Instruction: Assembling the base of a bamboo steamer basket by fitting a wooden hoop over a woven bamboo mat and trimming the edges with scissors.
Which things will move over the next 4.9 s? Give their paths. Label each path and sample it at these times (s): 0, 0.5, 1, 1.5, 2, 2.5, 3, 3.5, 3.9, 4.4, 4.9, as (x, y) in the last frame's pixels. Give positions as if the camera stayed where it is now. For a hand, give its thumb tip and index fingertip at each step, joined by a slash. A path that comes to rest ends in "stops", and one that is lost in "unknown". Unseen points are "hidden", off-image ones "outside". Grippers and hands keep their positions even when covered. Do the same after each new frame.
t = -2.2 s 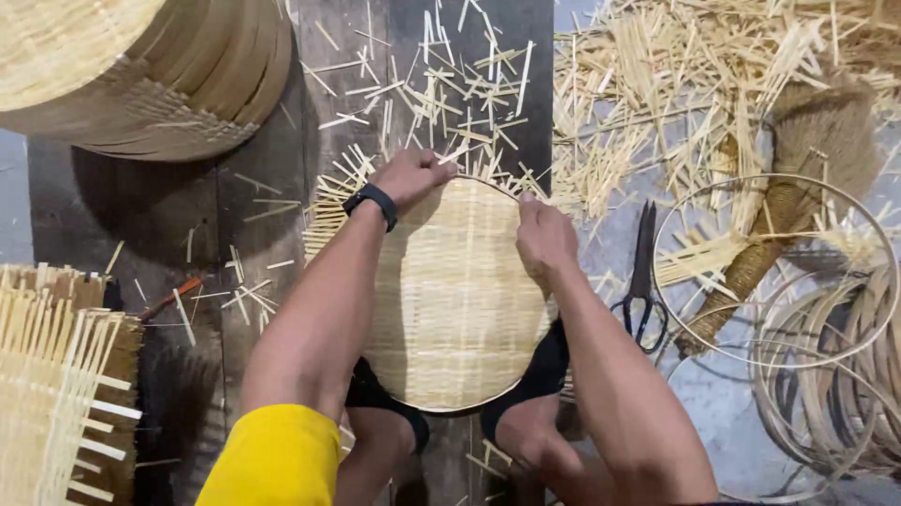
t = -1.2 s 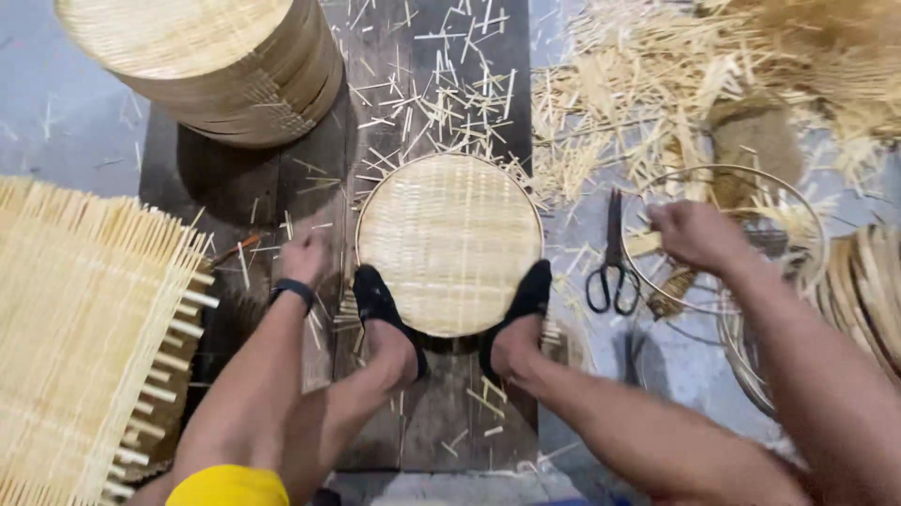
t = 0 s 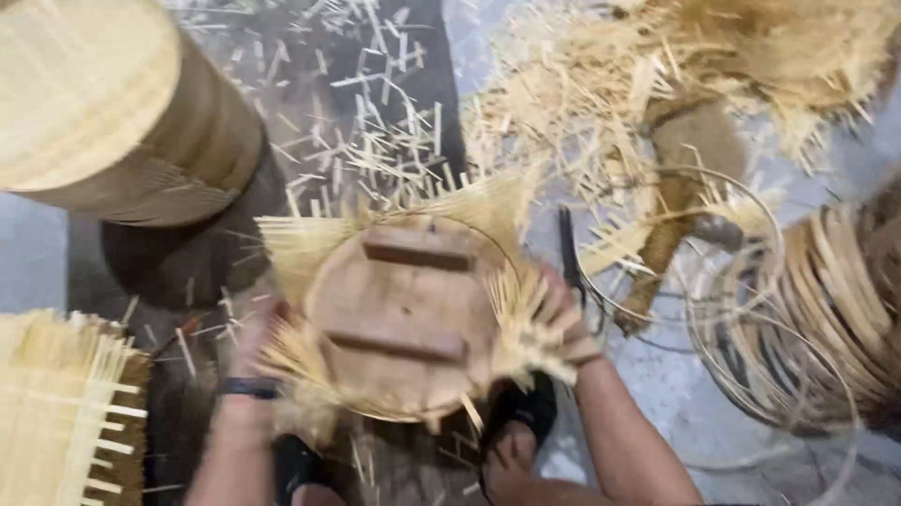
woven bamboo mat basket base: (411, 312) (404, 339) (403, 323) (401, 336) (400, 335) (400, 335) (401, 333) (403, 335) (403, 342) (402, 340) (410, 337)
thin bamboo rim hoop: (411, 316) (404, 339) (407, 322) (398, 335) (400, 332) (400, 332) (401, 333) (403, 335) (403, 342) (402, 340) (410, 337)
round wooden mold with two handles: (408, 312) (402, 335) (396, 319) (400, 331) (401, 328) (400, 331) (404, 330) (407, 335) (407, 342) (406, 337) (412, 336)
large black scissors: (572, 274) (572, 274) (572, 274) (572, 274) (556, 351) (511, 318) (512, 298) (514, 296) (506, 293) (489, 279) (498, 280)
left hand: (272, 306)/(287, 320) (391, 349)/(321, 346) (383, 346)/(324, 310) (393, 335)/(365, 286) (443, 362)/(436, 304) (445, 363)/(435, 307) (437, 368)/(433, 313) (423, 387)/(439, 324) (418, 382)/(438, 329) (407, 372)/(440, 345) (417, 369)/(444, 360)
right hand: (538, 273)/(511, 273) (441, 318)/(443, 274) (428, 319)/(415, 275) (575, 323)/(591, 311) (554, 389)/(569, 385) (524, 350)/(543, 343) (531, 318)/(544, 309) (531, 318)/(542, 309) (521, 316)/(536, 309) (506, 305)/(532, 295) (517, 307)/(534, 294)

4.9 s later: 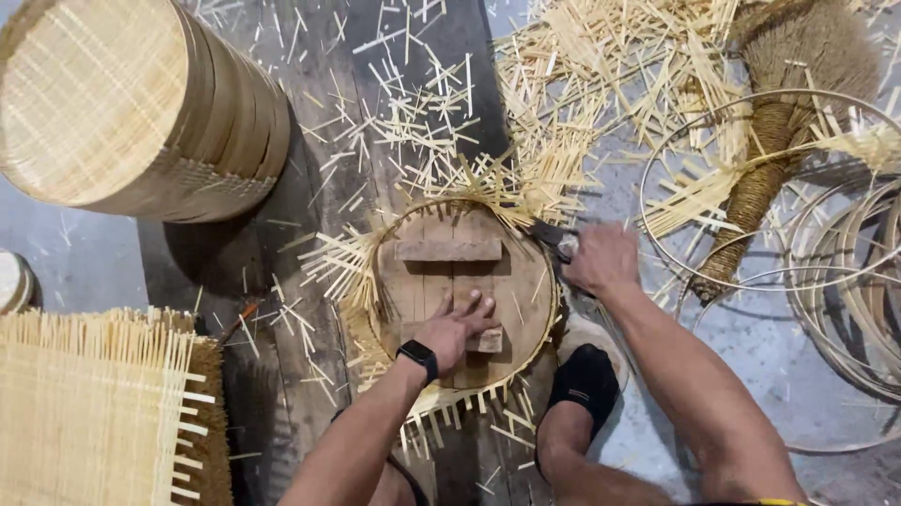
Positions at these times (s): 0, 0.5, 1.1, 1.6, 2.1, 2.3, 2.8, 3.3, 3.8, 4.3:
large black scissors: (552, 236) (531, 232) (528, 246) (531, 243) (530, 239) (552, 242) (553, 246) (561, 238) (710, 148) (570, 240)
left hand: (467, 330)/(495, 321) (503, 247)/(421, 259) (518, 289)/(437, 251) (516, 321)/(450, 256) (502, 346)/(463, 264) (490, 349)/(478, 267) (474, 343)/(488, 288) (461, 337)/(486, 302) (471, 354)/(489, 305) (472, 265)/(443, 235)
right hand: (576, 265)/(596, 250) (561, 268)/(587, 236) (566, 257)/(584, 233) (566, 250)/(580, 235) (574, 248)/(586, 241) (569, 252)/(584, 246) (589, 271)/(604, 264) (605, 268)/(615, 257) (704, 176)/(707, 187) (597, 297)/(620, 290)

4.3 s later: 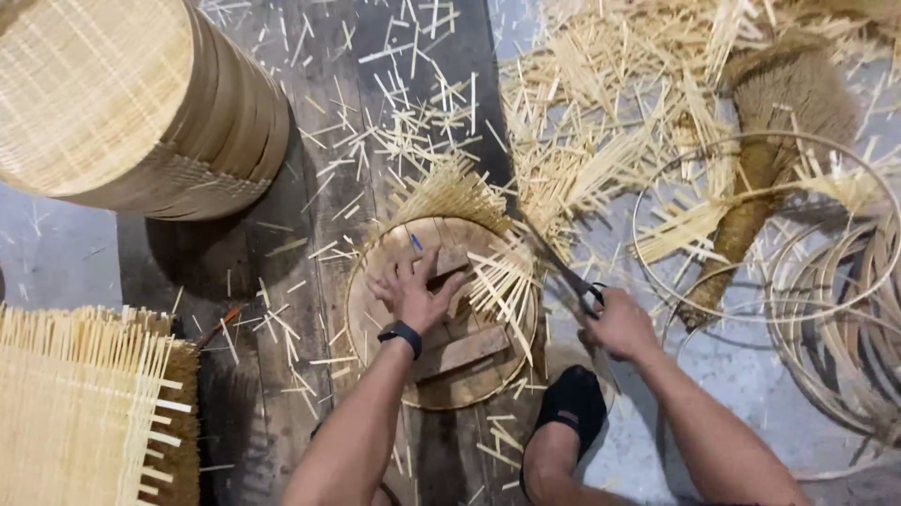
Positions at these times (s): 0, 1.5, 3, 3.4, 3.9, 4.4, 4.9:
woven bamboo mat basket base: (445, 312) (449, 315) (440, 333) (435, 335) (431, 335) (435, 338) (432, 342)
thin bamboo rim hoop: (445, 312) (448, 315) (439, 332) (434, 334) (430, 334) (434, 337) (430, 341)
round wooden mold with two handles: (445, 312) (447, 313) (433, 327) (427, 326) (422, 327) (427, 331) (423, 336)
large black scissors: (567, 274) (553, 275) (502, 252) (498, 261) (528, 260) (545, 241) (600, 253)
left hand: (464, 281)/(436, 249) (473, 286)/(468, 261) (490, 335)/(484, 304) (489, 359)/(488, 329) (472, 369)/(485, 349) (475, 366)/(484, 350) (460, 279)/(430, 257)
right hand: (586, 318)/(608, 311) (573, 302)/(595, 296) (561, 256)/(569, 258) (548, 266)/(557, 259) (556, 275)/(565, 267) (555, 246)/(573, 241) (593, 285)/(621, 292)

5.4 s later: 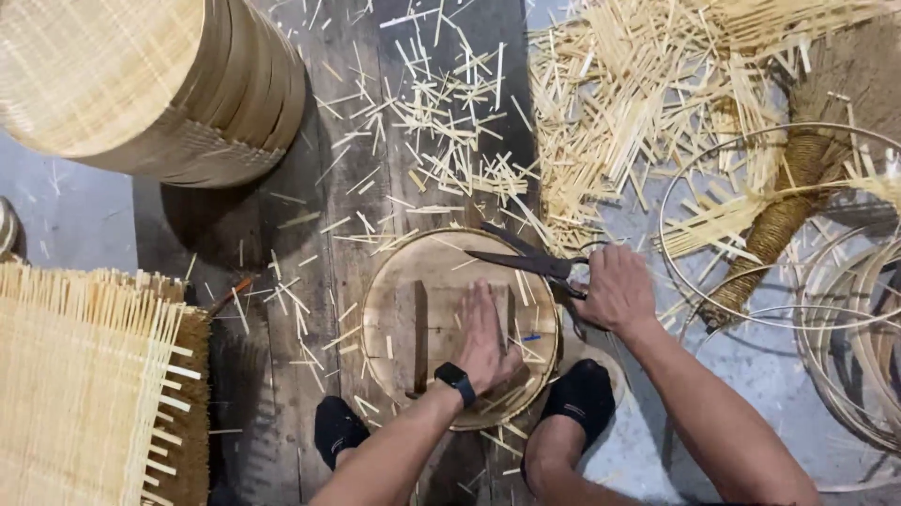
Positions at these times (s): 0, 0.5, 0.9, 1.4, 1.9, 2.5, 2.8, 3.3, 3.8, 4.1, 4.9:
woven bamboo mat basket base: (460, 329) (461, 334) (462, 338) (462, 336) (463, 331) (464, 336) (472, 334) (485, 279) (481, 270) (481, 266) (484, 260)
thin bamboo rim hoop: (460, 329) (461, 334) (462, 338) (462, 337) (464, 331) (465, 335) (473, 334) (488, 277) (482, 269) (482, 266) (486, 258)
large black scissors: (542, 266) (546, 260) (621, 240) stops
left hand: (515, 348)/(478, 281) (510, 364)/(485, 288) (462, 237)/(448, 224) (489, 242)/(470, 240) (385, 263)/(373, 274) (380, 303)/(373, 303) (380, 349)/(382, 359) (417, 343)/(417, 344) (437, 355)/(441, 355) (440, 352)/(443, 354) (489, 366)/(480, 337)
right hand: (572, 294)/(596, 264) (583, 294)/(602, 277) (608, 291)/(643, 273) (552, 314)/(556, 318) (555, 340)/(565, 332) (554, 345)/(559, 340) (560, 342)/(564, 339) (573, 321)/(573, 319) (569, 325)/(570, 327) stops

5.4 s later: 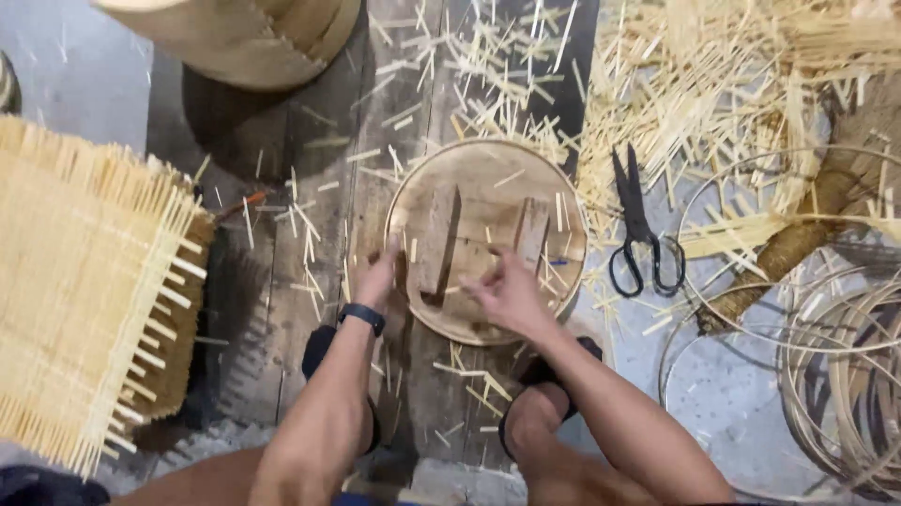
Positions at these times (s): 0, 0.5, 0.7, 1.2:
woven bamboo mat basket base: (486, 240) (488, 170) (520, 168) (371, 147)
thin bamboo rim hoop: (486, 240) (491, 174) (519, 172) (371, 147)
round wooden mold with two handles: (486, 243) (500, 195) (515, 206) (546, 270)
left hand: (386, 238)/(388, 252) (435, 234)/(416, 193) (458, 235)/(443, 188) (223, 52)/(245, 76)
right hand: (465, 283)/(494, 245) (482, 228)/(496, 211) (508, 241)/(512, 223) (564, 286)/(540, 265)

